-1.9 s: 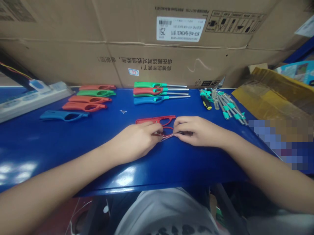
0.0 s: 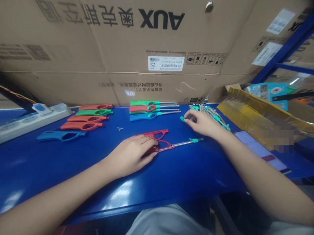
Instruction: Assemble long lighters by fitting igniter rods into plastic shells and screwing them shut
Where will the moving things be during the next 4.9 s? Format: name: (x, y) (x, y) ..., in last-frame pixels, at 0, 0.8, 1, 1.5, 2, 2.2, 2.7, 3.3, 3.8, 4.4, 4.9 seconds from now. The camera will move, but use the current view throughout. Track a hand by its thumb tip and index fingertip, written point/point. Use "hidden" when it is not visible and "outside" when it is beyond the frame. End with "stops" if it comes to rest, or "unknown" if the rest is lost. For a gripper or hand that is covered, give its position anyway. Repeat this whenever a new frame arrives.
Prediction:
red lighter shell half with metal rod: (161, 148) (161, 147) (161, 147) (161, 147) (160, 147) (159, 148) (158, 149) (157, 150) (158, 150) (159, 150) (157, 153)
small green plastic trigger: (183, 119) (177, 130) (179, 132) (177, 133) (171, 135) (164, 144) (161, 147) (161, 148) (160, 148) (162, 148) (159, 151)
right hand: (186, 120)/(185, 119) (176, 126)/(176, 129) (177, 126)/(175, 129) (176, 134)/(176, 132) (177, 137)/(177, 137) (172, 144)/(171, 146) (168, 147)/(166, 150) (169, 149)/(167, 153) (170, 150)/(168, 151) (167, 148)/(167, 150) (165, 153)/(167, 150)

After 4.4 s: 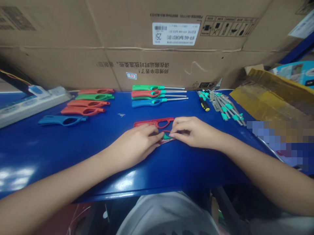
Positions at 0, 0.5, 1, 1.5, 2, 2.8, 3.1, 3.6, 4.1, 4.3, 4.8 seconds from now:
left hand: (160, 144)/(165, 137) (165, 142)/(166, 137) (163, 144)/(165, 138) (163, 143)/(165, 137) (164, 143)/(165, 136) (159, 139)/(165, 132) (158, 139)/(164, 132) (158, 138)/(163, 134) (157, 138)/(159, 136) (156, 139)/(162, 132) (157, 139)/(162, 136)
right hand: (172, 136)/(171, 139) (169, 142)/(172, 139) (171, 145)/(167, 137) (170, 144)/(165, 139) (168, 143)/(164, 138) (174, 135)/(169, 129) (174, 137)/(165, 128) (173, 146)/(164, 133) (172, 146)/(164, 134) (173, 143)/(163, 130) (172, 140)/(168, 138)

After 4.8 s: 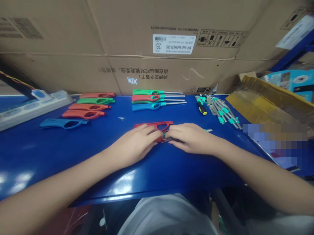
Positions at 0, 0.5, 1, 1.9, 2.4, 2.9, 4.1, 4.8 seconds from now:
left hand: (157, 142)/(161, 139) (156, 142)/(164, 140) (154, 143)/(165, 140) (154, 144)/(166, 140) (156, 144)/(165, 141) (154, 144)/(167, 142) (157, 147)/(167, 144) (155, 144)/(158, 137)
right hand: (171, 142)/(167, 140) (172, 140)/(171, 141) (176, 133)/(175, 132) (176, 137)/(173, 138) (192, 111)/(189, 111) (209, 110)/(210, 102) (206, 106)/(204, 102) (209, 108)/(207, 100)

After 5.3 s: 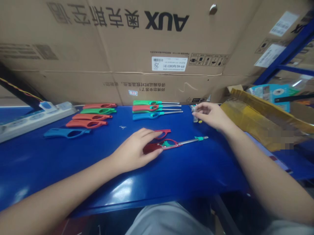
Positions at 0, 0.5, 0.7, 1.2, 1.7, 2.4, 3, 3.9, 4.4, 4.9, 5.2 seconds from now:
small silver igniter component: (195, 114) (161, 138) (160, 138) (157, 137) (158, 143) (159, 144) (159, 146) (158, 147) (158, 146) (162, 145) (162, 145)
left hand: (160, 150)/(164, 135) (162, 146)/(165, 139) (160, 143)/(161, 141) (161, 144)/(156, 140) (162, 151)/(157, 144) (162, 151)/(159, 146) (163, 150)/(159, 147) (162, 150)/(159, 148) (163, 150)/(160, 148) (162, 146)/(161, 146) (162, 146)/(161, 146)
right hand: (192, 115)/(194, 112) (166, 141)/(164, 136) (167, 143)/(165, 140) (166, 149)/(165, 150) (167, 150)/(165, 147) (167, 145)/(164, 144) (167, 146)/(164, 145) (167, 146)/(165, 147) (167, 147)/(165, 147) (167, 146)/(165, 146) (167, 146)/(167, 145)

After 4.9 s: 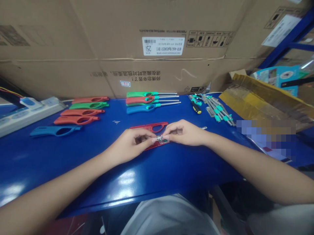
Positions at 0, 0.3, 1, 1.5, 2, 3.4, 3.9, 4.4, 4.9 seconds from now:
right hand: (164, 140)/(162, 140) (163, 140)/(164, 139) (161, 135)/(165, 137) (160, 132)/(163, 133) (161, 134)/(162, 134) (162, 138)/(164, 138) (160, 135)/(163, 137) stops

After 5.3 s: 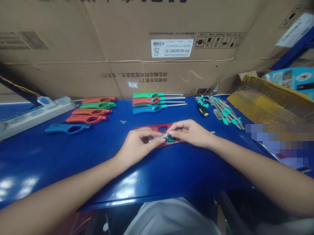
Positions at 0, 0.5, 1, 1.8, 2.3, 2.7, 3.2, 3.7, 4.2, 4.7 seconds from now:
small silver igniter component: (163, 136) (164, 137) (163, 136) (160, 143) stops
left hand: (165, 140)/(164, 137) (164, 140)/(164, 138) (164, 139)/(164, 136) (159, 145)/(159, 144) (158, 144)/(160, 144) (159, 146)/(160, 146) (160, 145)/(160, 146) (157, 143)/(159, 141) (160, 149)/(170, 146) (144, 132)/(154, 130)
right hand: (168, 134)/(167, 135) (167, 136)/(170, 136) (167, 136)/(167, 135) (169, 132)/(167, 133) (168, 132)/(167, 134) (165, 141)/(161, 138) (164, 140)/(162, 140) (171, 132)/(167, 132) (174, 141)/(169, 142) (178, 129)/(170, 130)

